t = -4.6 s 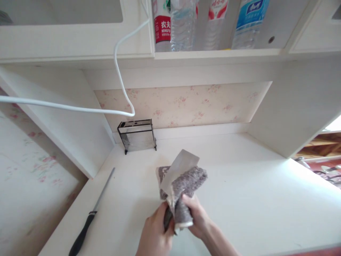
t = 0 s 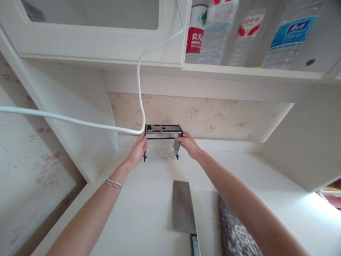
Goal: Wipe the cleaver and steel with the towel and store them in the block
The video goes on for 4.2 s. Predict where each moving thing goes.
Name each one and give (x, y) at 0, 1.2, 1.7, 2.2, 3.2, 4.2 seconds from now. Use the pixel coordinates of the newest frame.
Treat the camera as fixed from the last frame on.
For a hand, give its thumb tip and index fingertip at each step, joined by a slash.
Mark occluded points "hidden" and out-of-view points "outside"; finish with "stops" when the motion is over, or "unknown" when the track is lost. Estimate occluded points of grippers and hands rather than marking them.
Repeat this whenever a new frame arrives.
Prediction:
honing steel with black handle: hidden hidden (91, 226) (90, 231) outside outside
gray-brown patterned towel: (234, 231) (234, 231) (234, 231) (248, 240) (208, 231) (255, 187)
black and metal knife block: (163, 141) (182, 144) stops
left hand: (146, 138)/(146, 131) (166, 152)/(164, 147) (87, 225)/(75, 234) (90, 232)/(83, 246) outside outside
right hand: (175, 138)/(177, 133) (206, 161)/(207, 152) (272, 220)/(267, 230) (249, 218)/(249, 206) (210, 238)/(200, 223) (254, 186)/(237, 178)

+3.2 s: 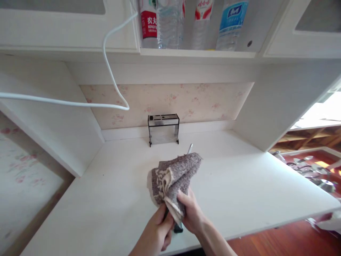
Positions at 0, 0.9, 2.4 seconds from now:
honing steel with black handle: (172, 199) (153, 205) (140, 209)
gray-brown patterned towel: (175, 181) (209, 146) (132, 188)
left hand: (175, 206)/(176, 213) (150, 217)/(150, 232) (136, 185)/(138, 183)
right hand: (177, 186)/(173, 181) (213, 148)/(202, 146) (146, 201)/(142, 205)

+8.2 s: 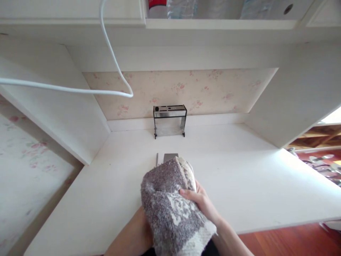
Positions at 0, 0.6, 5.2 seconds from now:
honing steel with black handle: (157, 159) (157, 159) (154, 167)
gray-brown patterned towel: (173, 206) (240, 185) (241, 171)
right hand: (181, 190)/(178, 176) (242, 171)/(243, 163) (197, 158)/(195, 162)

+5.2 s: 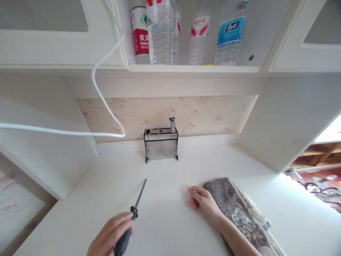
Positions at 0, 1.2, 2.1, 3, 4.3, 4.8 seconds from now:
steel cleaver with worn dark handle: (173, 126) (173, 126) (173, 126) (173, 126) (195, 125) (211, 126)
honing steel with black handle: (134, 210) (152, 105) (161, 125) (161, 126) (180, 128) (197, 129)
black and metal knife block: (161, 144) (161, 144) (161, 144) (161, 144) (180, 145) (195, 145)
left hand: (125, 233)/(131, 222) (154, 96)/(147, 97) (163, 121)/(160, 121) (166, 126)/(161, 126) unknown
right hand: (189, 190)/(187, 194) (189, 190)/(188, 194) (189, 189)/(188, 194) (188, 191)/(186, 195) (195, 131)/(194, 132) unknown

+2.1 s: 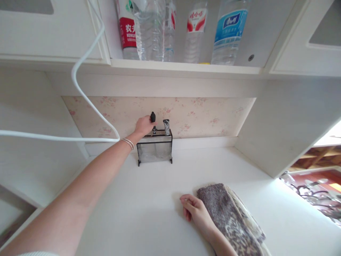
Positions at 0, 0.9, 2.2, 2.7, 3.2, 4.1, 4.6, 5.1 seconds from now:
steel cleaver with worn dark handle: (167, 128) (167, 128) (190, 129) (206, 130) (224, 132) (218, 135) stops
honing steel with black handle: (154, 128) (154, 129) (174, 132) (191, 133) (208, 135) (202, 138) stops
gray-brown patterned towel: (232, 219) (232, 219) (232, 219) (232, 219) (232, 219) (243, 230) (244, 234) (244, 234)
black and metal knife block: (155, 147) (155, 147) (174, 149) (190, 150) (206, 151) (198, 154) stops
right hand: (181, 199)/(180, 203) (180, 201)/(178, 204) (190, 135)/(189, 135) unknown

